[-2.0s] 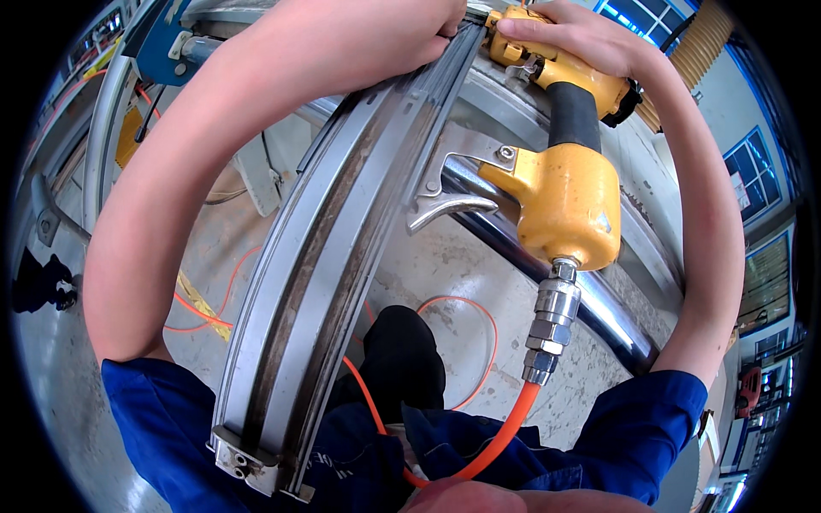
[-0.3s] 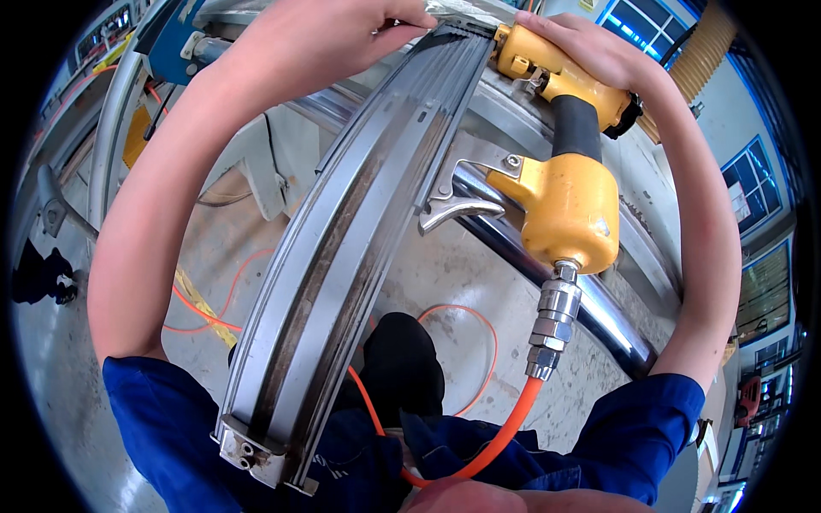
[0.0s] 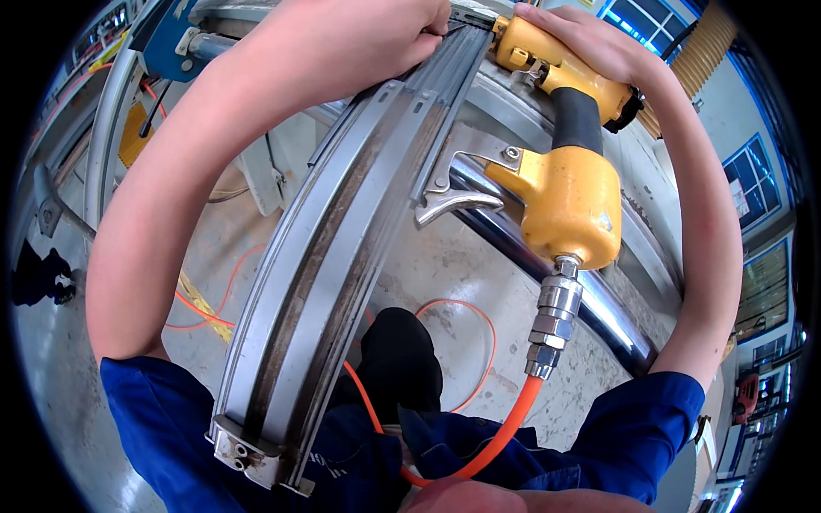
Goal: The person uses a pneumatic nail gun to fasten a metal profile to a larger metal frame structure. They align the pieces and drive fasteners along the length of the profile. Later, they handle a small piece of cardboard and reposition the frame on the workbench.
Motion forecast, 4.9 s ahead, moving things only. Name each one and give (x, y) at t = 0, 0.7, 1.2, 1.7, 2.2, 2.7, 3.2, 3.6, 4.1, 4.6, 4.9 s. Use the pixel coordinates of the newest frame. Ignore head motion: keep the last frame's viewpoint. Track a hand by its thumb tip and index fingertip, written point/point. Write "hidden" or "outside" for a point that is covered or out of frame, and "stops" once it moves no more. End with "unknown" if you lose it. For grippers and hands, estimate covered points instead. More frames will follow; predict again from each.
left hand: (430, 31)/(408, 31) (441, 32)/(416, 36) (431, 36)/(417, 33) (446, 36)/(422, 38) (460, 30)/(446, 27) (423, 26)/(413, 23) (422, 28)/(416, 32) (442, 19)/(425, 29) (417, 11)/(403, 12) (444, 25)/(423, 36) (453, 13)/(458, 15)

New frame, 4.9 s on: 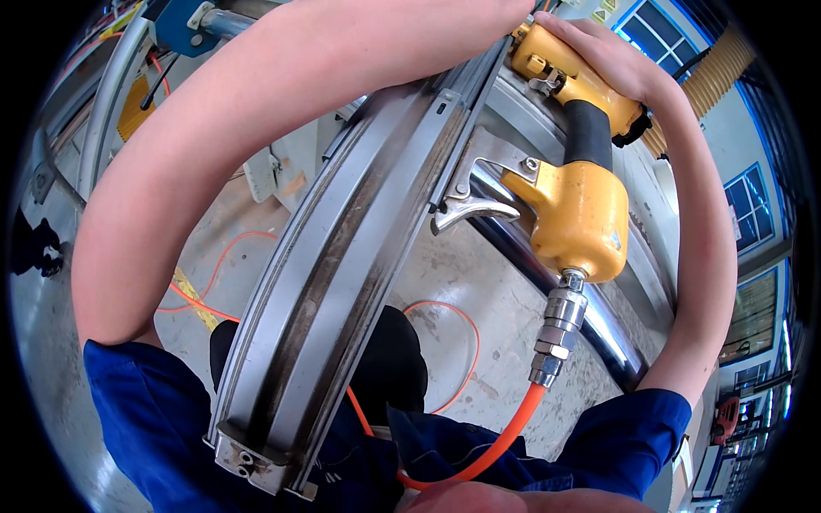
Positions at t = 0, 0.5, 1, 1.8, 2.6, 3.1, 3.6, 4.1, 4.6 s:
left hand: (483, 14)/(486, 16) (516, 27)/(530, 25) (503, 20)/(510, 18) (482, 47)/(485, 41) (446, 20)/(461, 9) (455, 26)/(453, 20) (468, 22)/(445, 24) (458, 26)/(440, 27) (470, 33)/(460, 32)
right hand: (548, 22)/(556, 34) (553, 27)/(552, 27) (542, 16)/(550, 40) (547, 22)/(555, 42) (566, 35)/(546, 18) (549, 18)/(553, 42) stops

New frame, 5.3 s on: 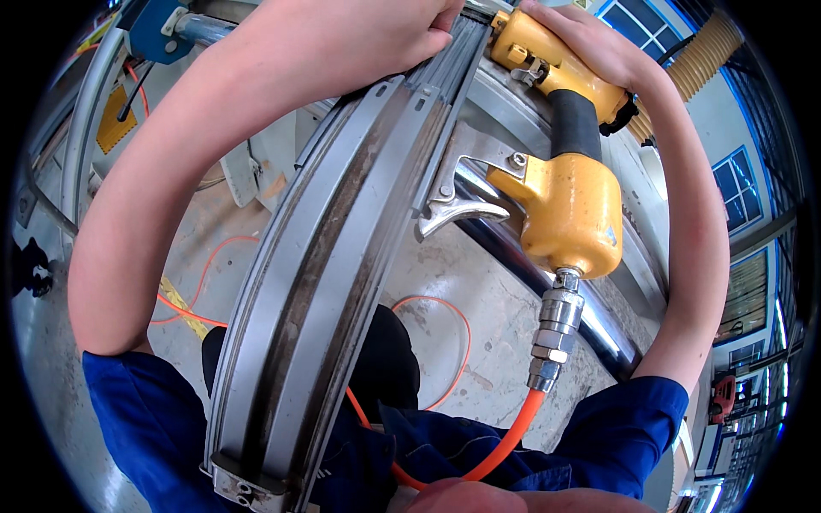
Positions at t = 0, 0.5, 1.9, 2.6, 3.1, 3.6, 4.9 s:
yellow pneumatic nail gun: (550, 180) (548, 183) (545, 184) (543, 181) (542, 179) (573, 177) (568, 179)
left hand: (433, 23)/(414, 26) (441, 24)/(417, 28) (464, 34)/(446, 35) (422, 24)/(419, 30) (436, 30)/(445, 33) (430, 27)/(409, 31) (435, 27)/(404, 38)
right hand: (526, 2)/(535, 32) (523, 2)/(531, 31) (533, 16)/(536, 16) (535, 14)/(527, 10) (541, 21)/(522, 7) (553, 20)/(540, 9) (550, 19)/(541, 6)

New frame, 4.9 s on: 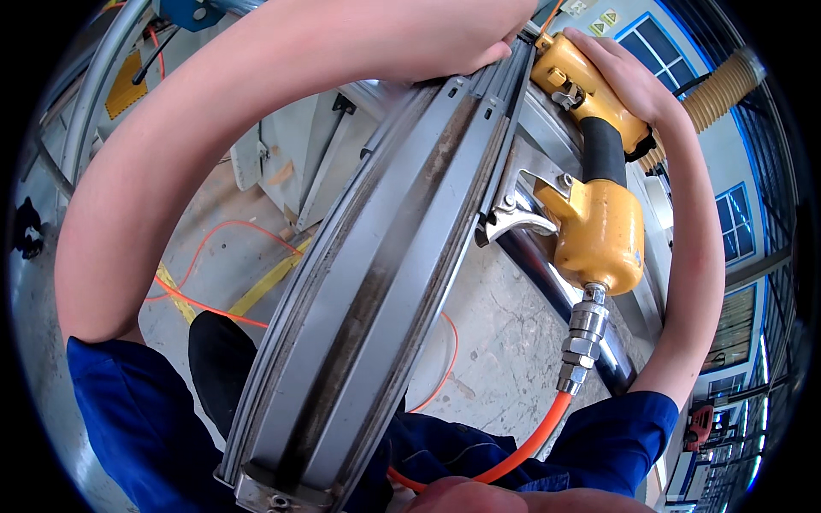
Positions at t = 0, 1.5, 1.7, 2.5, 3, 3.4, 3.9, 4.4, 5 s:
yellow pneumatic nail gun: (584, 200) (574, 198) (563, 192) (568, 210) (563, 203) (543, 119) (510, 161) (496, 191) (529, 187)
left hand: (496, 38)/(462, 42) (505, 49)/(494, 48) (494, 49)/(495, 39) (498, 84)/(502, 67) (497, 123)/(509, 98) (413, 106)/(418, 80) (429, 118)/(409, 107) (423, 152)/(427, 137) (464, 116)/(458, 109)
right hand: (582, 44)/(572, 30) (571, 39)/(565, 35) (561, 32)/(574, 66) (592, 75)/(598, 85) (584, 103)/(585, 102) (605, 134)/(603, 103) (503, 120)/(474, 128) (439, 145)/(419, 140) (461, 160)/(441, 158)

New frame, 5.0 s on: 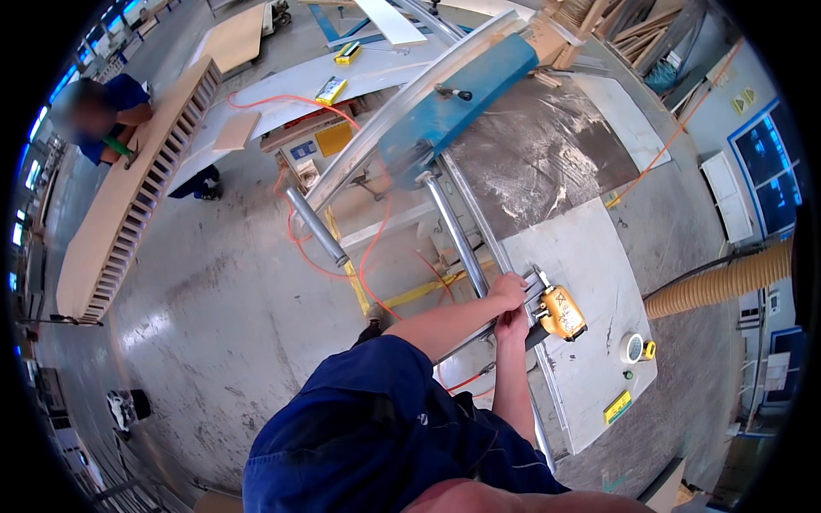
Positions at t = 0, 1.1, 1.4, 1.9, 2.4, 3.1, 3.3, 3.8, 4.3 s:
yellow pneumatic nail gun: (539, 323) (550, 326) (545, 334) (529, 325) stops
small square brown board: (236, 131) (226, 142) (257, 120) (452, 246) (502, 274) (516, 276) stops
left hand: (521, 292)/(524, 283) (228, 157)/(231, 159) (255, 145)/(260, 146) (411, 257)/(416, 250) (468, 281)/(466, 275) (485, 283)/(481, 274) stops
right hand: (521, 301)/(515, 295) (537, 320)/(533, 317) (525, 320)/(521, 319) (506, 299)/(505, 298) stops

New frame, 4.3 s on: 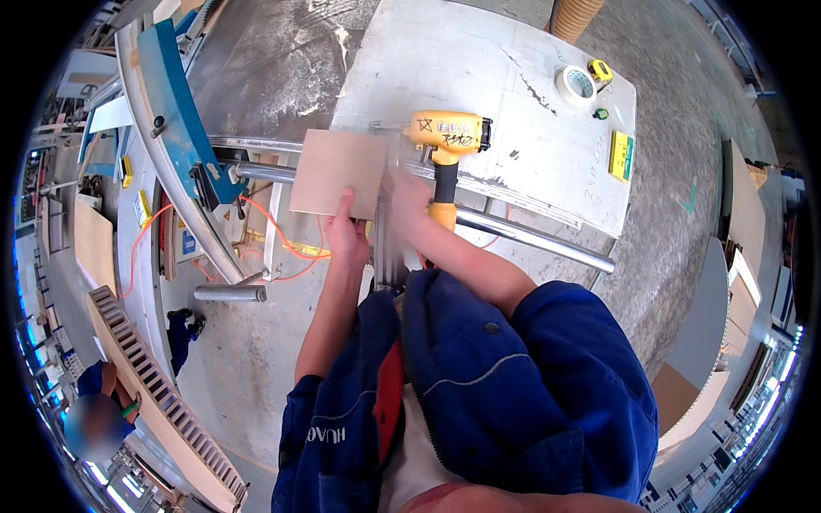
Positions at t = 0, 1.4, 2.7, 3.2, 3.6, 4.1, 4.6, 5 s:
yellow pneumatic nail gun: (437, 171) (439, 172) (438, 173) (433, 170) (418, 176) (438, 182) (452, 182) (462, 188)
small square brown board: (339, 173) (324, 175) (304, 138) (311, 122) stops
silver strip of nails: hidden hidden (393, 165) (396, 165) (406, 185) (419, 210) (431, 234) (411, 226)
left hand: (344, 191)/(343, 184) (334, 190)/(330, 183) (308, 149)/(308, 147) (379, 176)/(380, 173) (371, 195)/(378, 194) (380, 223)/(381, 221) (415, 241)/(422, 245) (390, 245)/(398, 254)
right hand: (391, 168)/(386, 168) (392, 167)/(388, 167) (394, 191)/(389, 192) (406, 191)/(400, 192) (432, 178)/(422, 184) (443, 136)/(437, 97) (441, 144)/(440, 108) (442, 139)/(448, 117)

